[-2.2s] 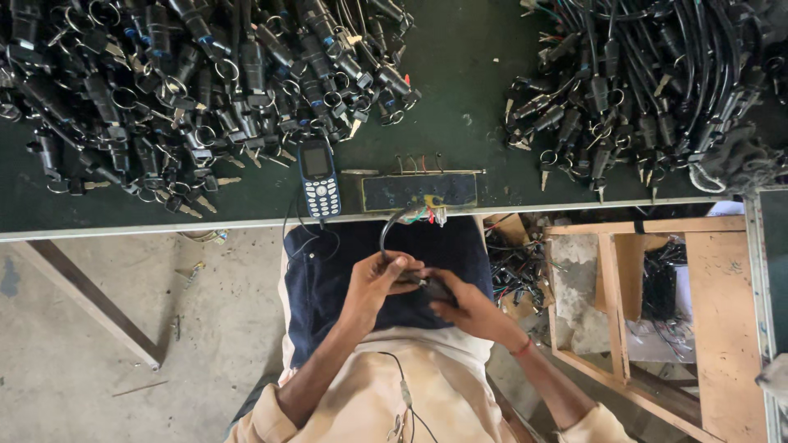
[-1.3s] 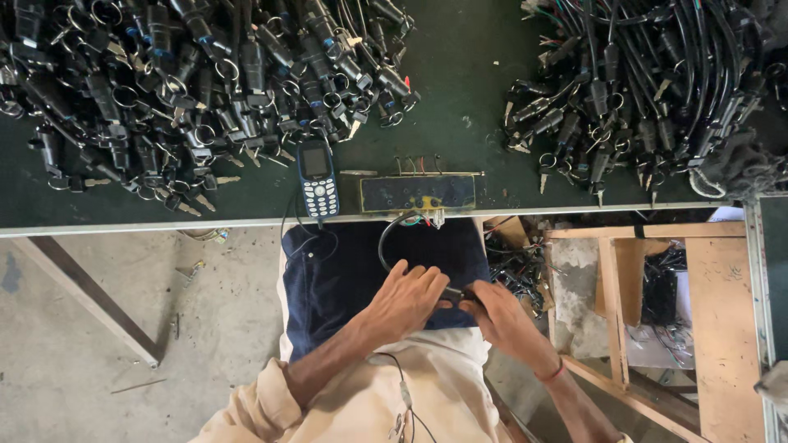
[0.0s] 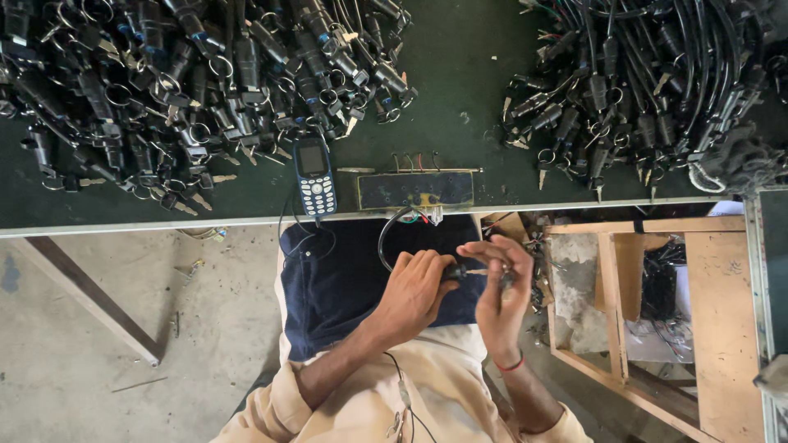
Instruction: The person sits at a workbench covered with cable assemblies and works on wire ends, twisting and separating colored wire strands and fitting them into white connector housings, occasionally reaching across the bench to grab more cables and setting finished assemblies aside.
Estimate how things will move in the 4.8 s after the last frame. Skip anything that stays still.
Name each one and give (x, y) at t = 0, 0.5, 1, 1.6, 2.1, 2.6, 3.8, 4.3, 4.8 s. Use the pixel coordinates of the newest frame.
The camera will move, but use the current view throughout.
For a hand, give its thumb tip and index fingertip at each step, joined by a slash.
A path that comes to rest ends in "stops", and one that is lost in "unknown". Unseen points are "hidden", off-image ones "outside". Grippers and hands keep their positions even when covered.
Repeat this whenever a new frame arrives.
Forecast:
black ignition switch with cable: (437, 271) (431, 264) (429, 256) (446, 241) hidden hidden hidden hidden hidden
black ignition switch with cable: hidden hidden hidden hidden hidden hidden (417, 252) (413, 259) (433, 275)
keys on a ring: (495, 273) (476, 261) (469, 251) hidden hidden hidden hidden hidden hidden
left hand: (456, 286)/(452, 261) (442, 280)/(440, 253) (434, 275)/(442, 251) (448, 270)/(466, 251) (305, 216)/(329, 182) (394, 283)/(412, 267) (417, 253)/(433, 251) (409, 252)/(427, 257) (434, 272)/(438, 281)
right hand: (494, 258)/(497, 239) (475, 248)/(469, 237) (460, 247)/(459, 229) (650, 240)/(637, 226) (588, 197)/(572, 195) unknown

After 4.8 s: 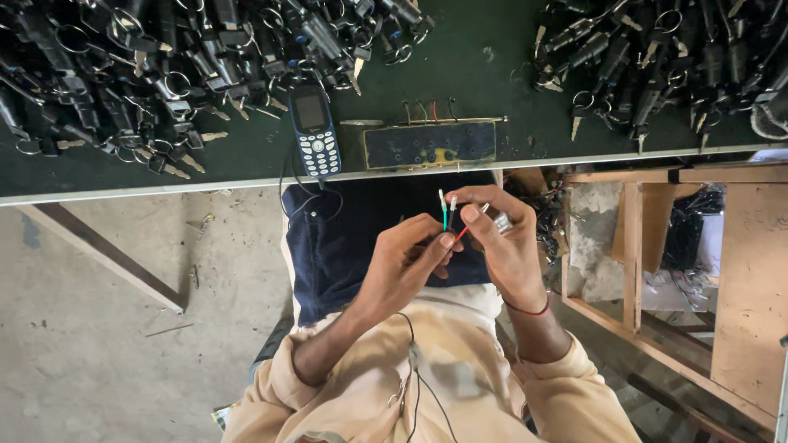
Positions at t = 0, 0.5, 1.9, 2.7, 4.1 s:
black ignition switch with cable: (449, 240) (448, 245) (440, 246) (439, 251) (438, 256)
right hand: (470, 211)/(459, 202) (469, 212)/(457, 204) (468, 217)/(461, 223) (471, 223)/(457, 231) (472, 232)/(458, 229)

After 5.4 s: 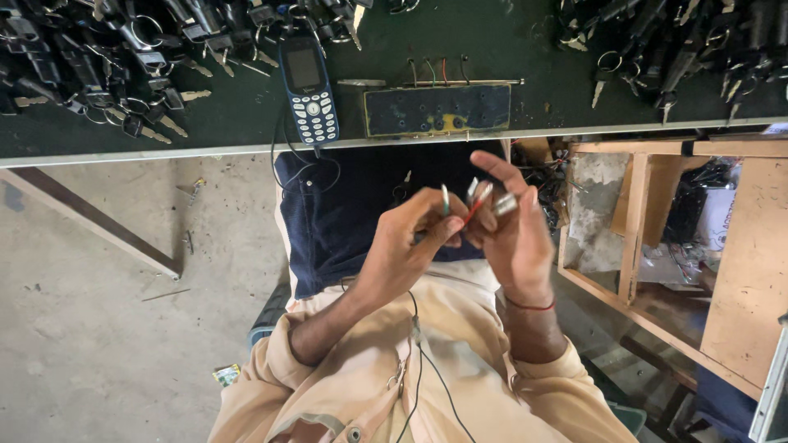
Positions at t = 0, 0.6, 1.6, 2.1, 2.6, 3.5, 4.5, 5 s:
black ignition switch with cable: (453, 228) (422, 216) (435, 203) stops
left hand: (456, 220)/(458, 213) (433, 188)/(435, 179) (442, 177)/(444, 168) (440, 177)/(441, 170) (441, 170)/(442, 161) (441, 165)/(446, 159) (441, 156)/(444, 159) (442, 155)/(445, 154)
right hand: (535, 193)/(482, 163) (478, 201)/(469, 186) (481, 163)/(467, 168) (478, 161)/(465, 165) (460, 145)/(451, 156) stops

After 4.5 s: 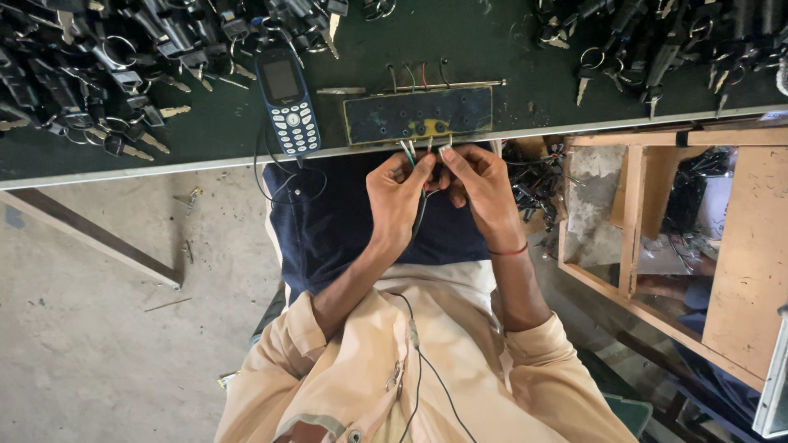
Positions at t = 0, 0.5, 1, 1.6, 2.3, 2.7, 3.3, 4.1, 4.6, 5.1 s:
black ignition switch with cable: (424, 203) (423, 204) (421, 205) (417, 207) (415, 209) (417, 212) (425, 217) (420, 216) stops
left hand: (430, 159)/(433, 162) (430, 158)/(434, 157) (430, 158)/(433, 160) (412, 151)/(411, 160) (411, 148)/(412, 156) (412, 151)/(413, 158) (419, 158)/(419, 176) (404, 156)/(398, 178) (406, 155)/(403, 177) (409, 142)/(412, 171)
right hand: (450, 152)/(440, 164) (449, 153)/(441, 162) (451, 149)/(443, 161) (443, 155)/(432, 158) (445, 162)/(430, 168) (444, 154)/(431, 163) (437, 150)/(431, 155) (429, 152)/(425, 157) (424, 154)/(421, 156) (409, 208)/(401, 186)

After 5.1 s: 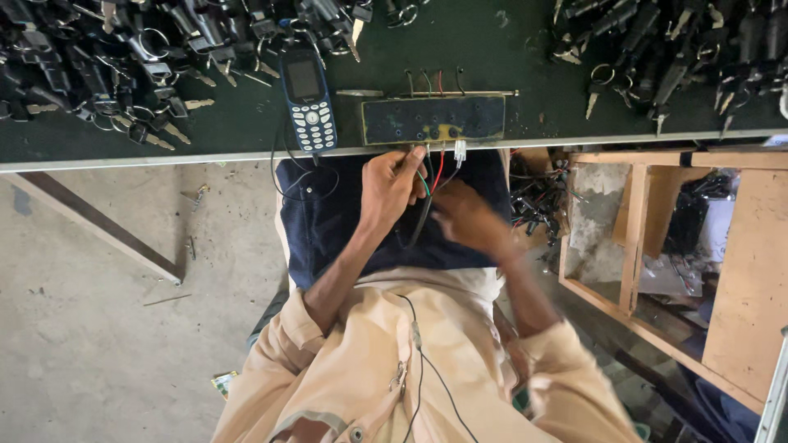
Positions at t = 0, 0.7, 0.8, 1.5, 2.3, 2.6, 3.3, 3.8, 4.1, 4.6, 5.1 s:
black ignition switch with cable: (422, 219) (456, 230) (453, 228) (455, 229) (453, 229) (454, 227) (455, 229) (456, 228) (461, 224) (470, 225) (472, 227)
keys on a ring: hidden (483, 232) hidden hidden (481, 238) (488, 232) (499, 234) (494, 236) (502, 231) (505, 236) (510, 243)
left hand: (422, 148)/(422, 176) (434, 224)/(442, 215) (463, 244)/(469, 214) (463, 242)/(466, 220) (451, 240)/(467, 218) (461, 240)/(470, 219) (468, 240)/(468, 221) (457, 238)/(466, 222) (470, 236)/(477, 208) (458, 237)/(461, 221) (466, 234)/(462, 227)
right hand: (418, 212)/(410, 191) (480, 215)/(484, 211) (481, 214)/(484, 215) (485, 237)/(485, 224) (479, 223)/(476, 240) (497, 181)/(479, 188) (487, 234)/(490, 234) (485, 226)/(485, 244) (502, 217)/(502, 235) (510, 224)/(504, 199) (508, 244)/(507, 234)

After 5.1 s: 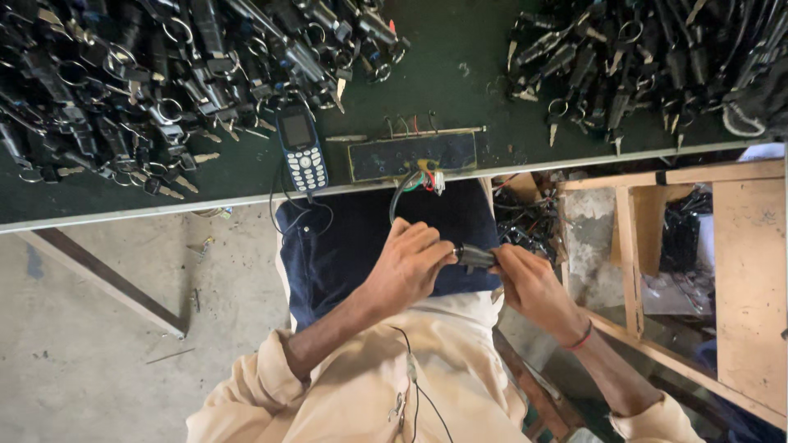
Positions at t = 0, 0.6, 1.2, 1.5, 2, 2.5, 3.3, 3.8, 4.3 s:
black ignition switch with cable: (461, 253) (469, 250) (470, 240) (466, 253) (464, 256) (464, 258) (470, 242) (468, 244) (456, 253)
keys on a ring: (499, 267) (511, 262) (510, 255) (508, 258) (499, 260) (500, 264) (519, 246) (519, 260) (508, 271)
left hand: (454, 260)/(450, 254) (458, 260)/(456, 245) (460, 262)/(466, 224) (469, 257)/(467, 245) (458, 262)/(462, 253) (476, 271)/(462, 257) (457, 250)/(457, 235) (455, 254)/(451, 238) (443, 267)/(446, 241)
right hand: (497, 268)/(495, 258) (504, 264)/(505, 256) (504, 255)/(507, 249) (504, 265)/(504, 250) (498, 265)/(498, 264) (510, 272)/(501, 257) (514, 247)/(499, 230) (491, 255)/(481, 227) (481, 267)/(473, 238)

